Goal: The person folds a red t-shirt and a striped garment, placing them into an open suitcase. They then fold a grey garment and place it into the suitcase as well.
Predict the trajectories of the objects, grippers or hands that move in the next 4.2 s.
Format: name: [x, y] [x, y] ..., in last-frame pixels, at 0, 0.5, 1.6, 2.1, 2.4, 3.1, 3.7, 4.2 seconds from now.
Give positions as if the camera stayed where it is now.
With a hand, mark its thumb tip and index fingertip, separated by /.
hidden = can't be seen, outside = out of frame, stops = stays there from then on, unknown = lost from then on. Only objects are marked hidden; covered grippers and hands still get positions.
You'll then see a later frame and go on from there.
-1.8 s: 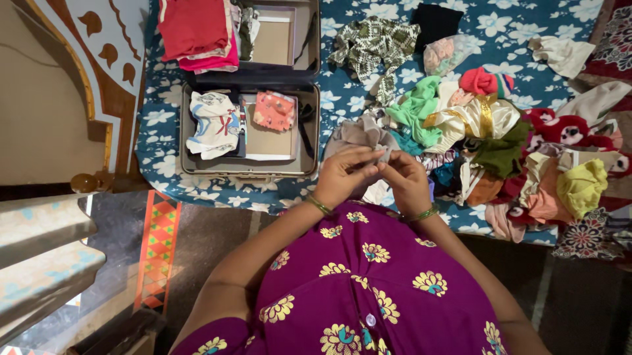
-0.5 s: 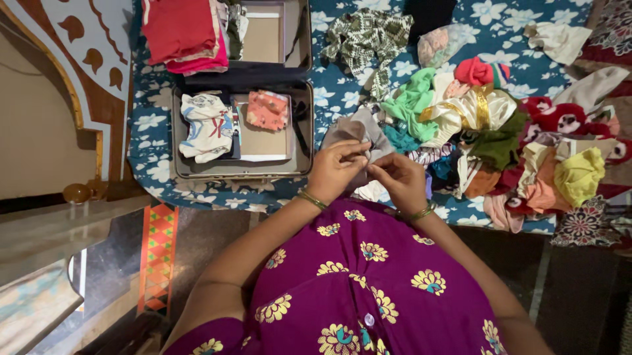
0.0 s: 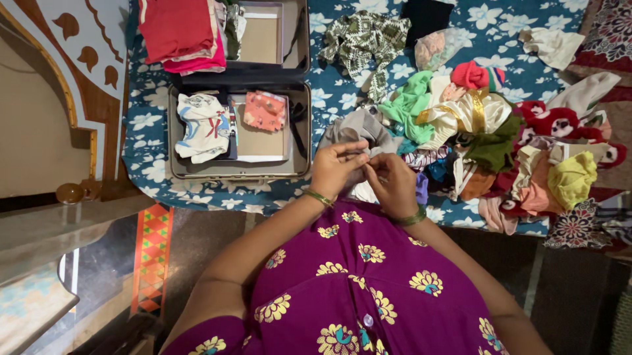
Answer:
grey buttoned shirt: [362, 138] [362, 140] [355, 137] [361, 135] [363, 127] [372, 157] [368, 151] [361, 148]
left hand: [365, 158]/[366, 144] [364, 162]/[368, 148] [371, 170]/[380, 148] [371, 153]/[374, 132] [376, 143]/[384, 127] [359, 159]/[356, 149] [367, 173]/[370, 161] [368, 173]/[366, 165]
right hand: [366, 166]/[375, 161] [366, 170]/[373, 162] [376, 167]/[377, 167] [377, 166]/[382, 154] [386, 157]/[383, 149] [396, 152]/[394, 153] [383, 169]/[386, 162] [378, 167]/[384, 158]

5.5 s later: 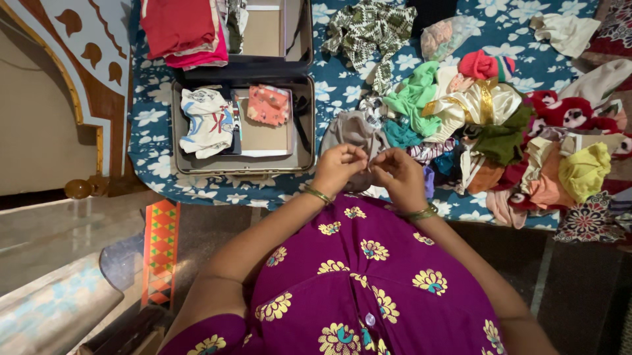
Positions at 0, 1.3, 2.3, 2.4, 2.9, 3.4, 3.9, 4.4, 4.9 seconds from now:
grey buttoned shirt: [359, 143] [358, 140] [368, 135] [368, 136] [356, 140] [364, 137] [384, 151] [381, 150] [373, 153]
left hand: [365, 162]/[362, 157] [359, 150]/[337, 153] [372, 160]/[360, 156] [373, 160]/[361, 157] [361, 163]/[346, 154] [369, 146]/[356, 142] [365, 150]/[365, 139] [371, 162]/[370, 144] [367, 157]/[363, 146]
right hand: [374, 168]/[379, 160] [369, 158]/[378, 155] [380, 160]/[385, 157] [381, 160]/[387, 158] [379, 169]/[385, 165] [374, 166]/[384, 148] [405, 151]/[400, 136] [403, 155]/[398, 142] [396, 153]/[390, 148]

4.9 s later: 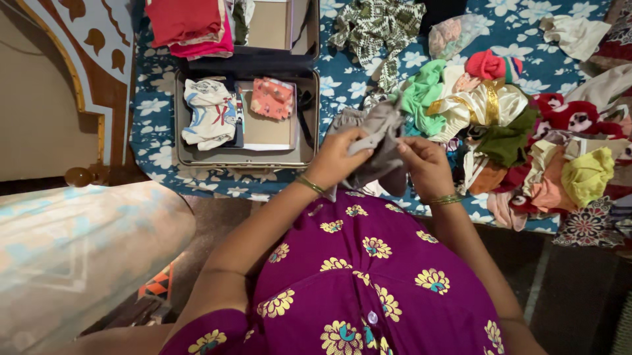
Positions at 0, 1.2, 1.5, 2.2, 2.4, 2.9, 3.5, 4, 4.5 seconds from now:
grey buttoned shirt: [377, 148] [363, 147] [362, 148] [360, 145] [361, 145] [362, 144] [362, 140] stops
left hand: [370, 152]/[367, 141] [367, 156]/[368, 150] [367, 159]/[363, 157] [365, 154]/[366, 155] [365, 156]/[366, 155] [367, 153]/[370, 153] [367, 147]/[367, 151] [365, 146]/[363, 149] [365, 147]/[360, 147]
right hand: [400, 149]/[394, 143] [379, 166]/[377, 159] [381, 160]/[378, 158] [378, 164]/[378, 157] [380, 160]/[377, 159] [368, 162]/[376, 159] [367, 161]/[377, 154] [367, 162]/[374, 150] [376, 154]/[373, 153]

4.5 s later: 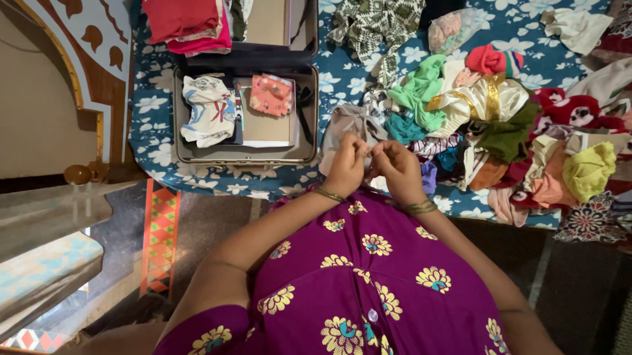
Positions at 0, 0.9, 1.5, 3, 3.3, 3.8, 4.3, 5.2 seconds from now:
grey buttoned shirt: [359, 136] [375, 146] [371, 149] [365, 151] [366, 150] [363, 141] stops
left hand: [366, 146]/[361, 145] [380, 157]/[381, 145] [387, 160]/[382, 149] [371, 155]/[373, 150] [373, 159]/[376, 154] [375, 146]/[375, 148] [372, 150]/[365, 144] [384, 164]/[383, 160]
right hand: [377, 152]/[374, 152] [399, 152]/[392, 139] [396, 150]/[393, 153] [388, 155]/[385, 161] [380, 161]/[383, 160] [375, 160]/[381, 159] [374, 160]/[380, 158] [398, 146]/[388, 149]

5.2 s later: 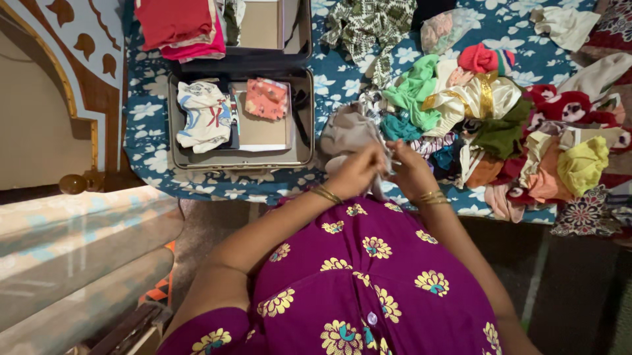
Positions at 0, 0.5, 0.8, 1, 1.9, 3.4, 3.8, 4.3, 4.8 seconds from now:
grey buttoned shirt: [355, 140] [371, 132] [363, 135] [359, 140] [378, 148] [384, 153] [371, 143] [372, 117] [409, 111]
left hand: [381, 166]/[380, 162] [341, 125]/[347, 126] [323, 106]/[348, 104] [339, 117]/[347, 102] [355, 146]/[349, 137] [379, 160]/[370, 139] [367, 138]/[346, 129] [314, 107]/[311, 88] [339, 100]/[333, 96]
right hand: [394, 148]/[385, 151] [395, 168]/[389, 154] [389, 185]/[377, 180] [392, 190]/[380, 181] [413, 139]/[411, 122] [410, 139]/[404, 119] [392, 165]/[388, 126] [438, 102]/[440, 94] [476, 103]/[484, 102]

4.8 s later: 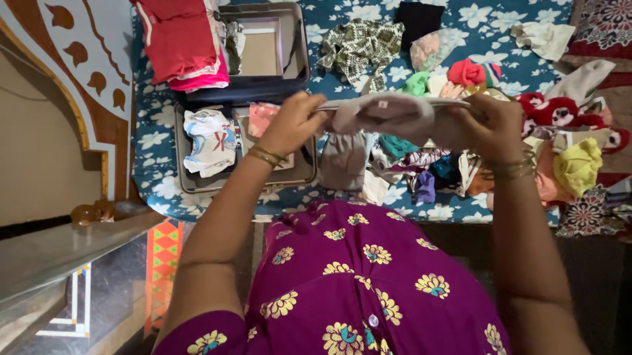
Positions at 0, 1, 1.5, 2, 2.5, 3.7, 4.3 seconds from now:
grey buttoned shirt: [393, 120] [348, 159] [345, 160] [337, 162] [333, 157] [366, 143] [413, 183]
left hand: [327, 113]/[322, 111] [349, 175]/[365, 150] [333, 179]/[358, 159] [332, 165]/[346, 153] [338, 161]/[348, 150] [307, 142]/[305, 138] [350, 161]/[348, 142]
right hand: [455, 110]/[463, 109] [384, 164]/[375, 153] [374, 158]/[369, 156] [371, 177]/[367, 171] [357, 185]/[356, 180] [424, 140]/[421, 130] [470, 217]/[464, 199]

